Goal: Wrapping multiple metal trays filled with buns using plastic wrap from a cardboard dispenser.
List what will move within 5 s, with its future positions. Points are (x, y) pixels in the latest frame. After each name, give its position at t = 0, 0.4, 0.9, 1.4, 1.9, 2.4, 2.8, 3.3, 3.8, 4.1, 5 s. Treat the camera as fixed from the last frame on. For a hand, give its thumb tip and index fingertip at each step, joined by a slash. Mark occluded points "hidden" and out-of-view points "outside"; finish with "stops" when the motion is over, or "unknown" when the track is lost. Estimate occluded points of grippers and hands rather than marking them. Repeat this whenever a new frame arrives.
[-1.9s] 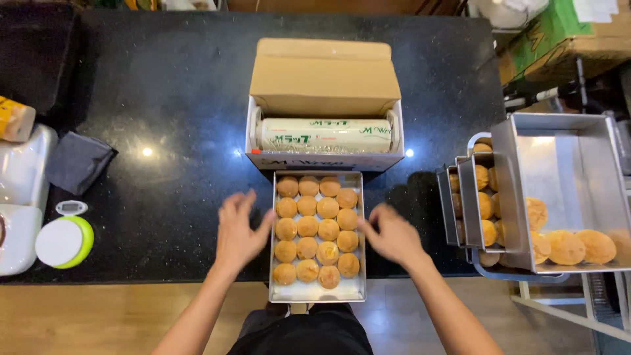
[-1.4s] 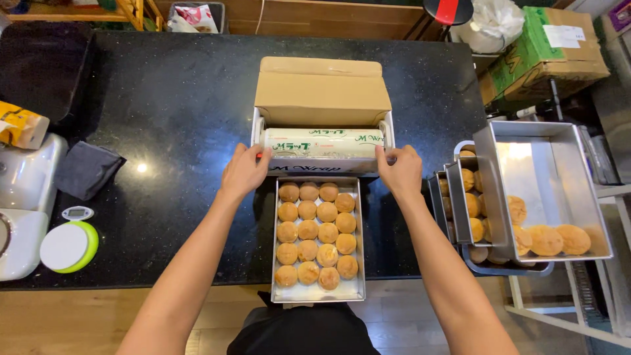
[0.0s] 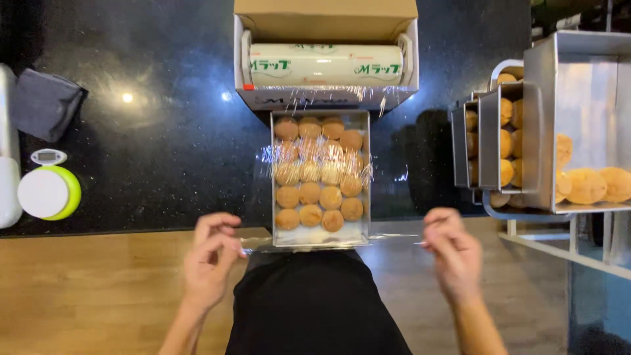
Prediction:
sheet of clear plastic wrap: (325, 177) (348, 41) (324, 193) (323, 189) (314, 191) (297, 183) (301, 185) (301, 182) (301, 179) (302, 179) (311, 179)
roll of plastic wrap: (326, 64) (326, 67) (326, 75) (308, 83) stops
left hand: (239, 244)/(241, 254) outside (249, 281)/(250, 288) (267, 251)/(265, 252) (265, 238)/(265, 243) (240, 117)/(240, 118) (241, 118)/(244, 121) (245, 110)/(248, 114) (243, 110)/(245, 116) (239, 109)/(242, 114) (261, 221)/(263, 224)
right hand: (431, 236)/(428, 241) outside/(618, 22) (391, 277)/(395, 286) (378, 255)/(381, 259) (364, 238)/(365, 245) (274, 120)/(286, 113) (258, 106)/(271, 91) (350, 131)/(351, 141) (325, 171)/(335, 172) (368, 176)/(367, 181) (369, 221)/(367, 228)

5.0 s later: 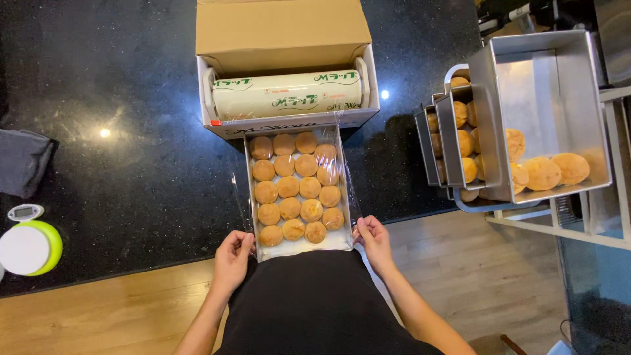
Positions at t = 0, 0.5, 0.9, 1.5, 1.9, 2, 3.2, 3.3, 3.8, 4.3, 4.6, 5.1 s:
sheet of clear plastic wrap: (297, 189) (298, 190) (299, 188) (301, 186) (297, 188) (298, 191) (269, 198) stops
left hand: (252, 238)/(254, 240) (243, 233)/(256, 243) (263, 261)/(261, 261) (261, 261)/(259, 262) (260, 265)/(257, 265) (260, 263)/(257, 264) (196, 142)/(200, 139) (195, 143)/(198, 140) (197, 140)/(200, 143) (198, 140)/(201, 142) (192, 137)/(200, 140) (219, 141)/(226, 142)
right hand: (358, 222)/(357, 229) (364, 217)/(356, 229) (354, 230)/(358, 228) (367, 237)/(368, 236) (362, 243)/(363, 242) (359, 243)/(360, 240) (170, 135)/(170, 127) (173, 131)/(174, 127) (178, 134)/(178, 127) (188, 140)/(180, 128) (249, 130)/(247, 123) (290, 155)/(310, 150)

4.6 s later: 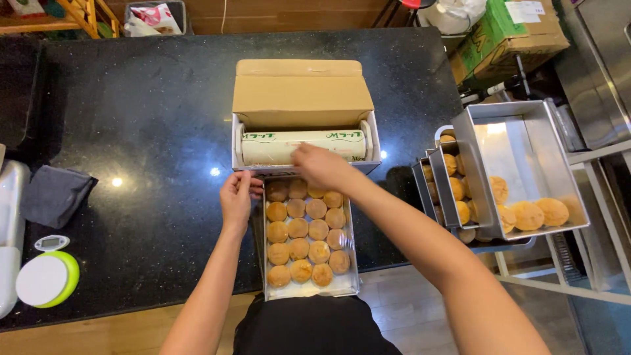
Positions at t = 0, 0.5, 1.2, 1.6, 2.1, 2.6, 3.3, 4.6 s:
left hand: (249, 173)/(254, 176) (271, 177)/(275, 179) (266, 174)/(265, 179) (267, 174)/(265, 175) (257, 170)/(259, 173) (254, 185)/(258, 189) (259, 211)/(262, 198) (266, 220)/(264, 214)
right hand: (298, 169)/(297, 163) (330, 193)/(347, 189) (348, 175)/(348, 178) (360, 174)/(357, 174) (360, 172)/(363, 181) (350, 175)/(345, 181) (355, 185)/(359, 190) (318, 230)/(313, 215)

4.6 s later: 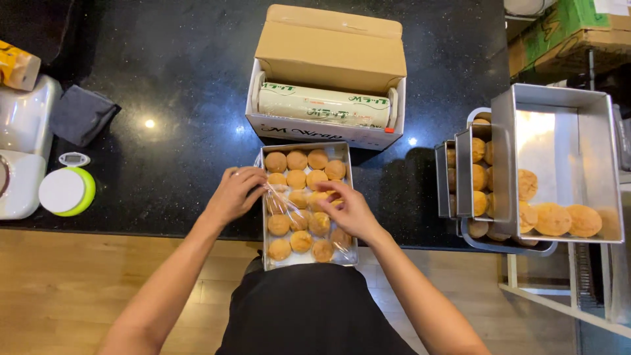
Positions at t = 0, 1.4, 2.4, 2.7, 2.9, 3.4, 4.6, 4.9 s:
metal tray of small buns: (308, 205) (308, 205) (308, 205) (308, 205) (308, 205) (283, 189) (311, 181) (311, 181)
sheet of clear plastic wrap: (301, 207) (312, 225) (217, 220) (196, 175) outside hidden hidden hidden
left hand: (267, 190)/(265, 183) (305, 227)/(311, 224) (207, 196)/(202, 166) (159, 209)/(151, 187) (199, 218)/(195, 209) (253, 210)/(246, 208) (263, 88)/(256, 95) (262, 85)/(256, 91)
right hand: (318, 206)/(315, 190) (323, 237)/(330, 222) (231, 205)/(210, 202) (180, 180)/(177, 180) outside outside (362, 79)/(364, 87) (344, 91)/(359, 96)

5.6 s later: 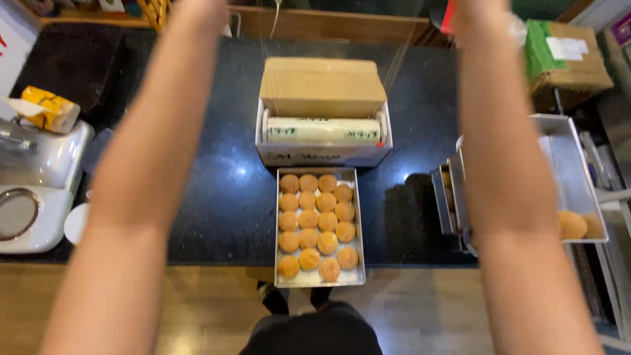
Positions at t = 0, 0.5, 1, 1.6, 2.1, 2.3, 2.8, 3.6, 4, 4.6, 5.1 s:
sheet of clear plastic wrap: (330, 74) (292, 264) (315, 225) (315, 222) (325, 215) (328, 215) (325, 220) (316, 215) (317, 232) (322, 221) (327, 221)
right hand: outside/(422, 0) outside (360, 297)/(358, 301) (376, 257)/(368, 263) (381, 162)/(376, 160) (380, 150)/(375, 151) (378, 159)/(369, 160) (368, 153)/(367, 159) (362, 171)/(364, 172) (372, 176)/(366, 173) (374, 175)/(372, 180)

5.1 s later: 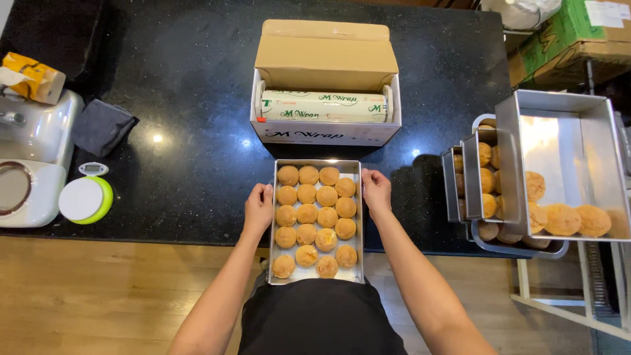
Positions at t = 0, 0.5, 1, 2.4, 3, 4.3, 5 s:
metal tray of small buns: (317, 221) (325, 213) (334, 225) (336, 215) (346, 209) (350, 229) (337, 214)
sheet of clear plastic wrap: (317, 221) (326, 213) (335, 227) (336, 214) (345, 208) (350, 228) (338, 214)
left hand: (271, 187)/(270, 193) (277, 227)/(281, 210) (285, 245)/(286, 251) (300, 221)/(294, 205) (303, 270)/(304, 259) (344, 290)/(311, 262) (311, 200)/(286, 187)
right hand: (363, 171)/(362, 175) (383, 213)/(371, 202) (384, 217)/(378, 224) (373, 213)/(381, 195) (395, 261)/(394, 256) (377, 291)/(400, 252) (358, 196)/(386, 169)

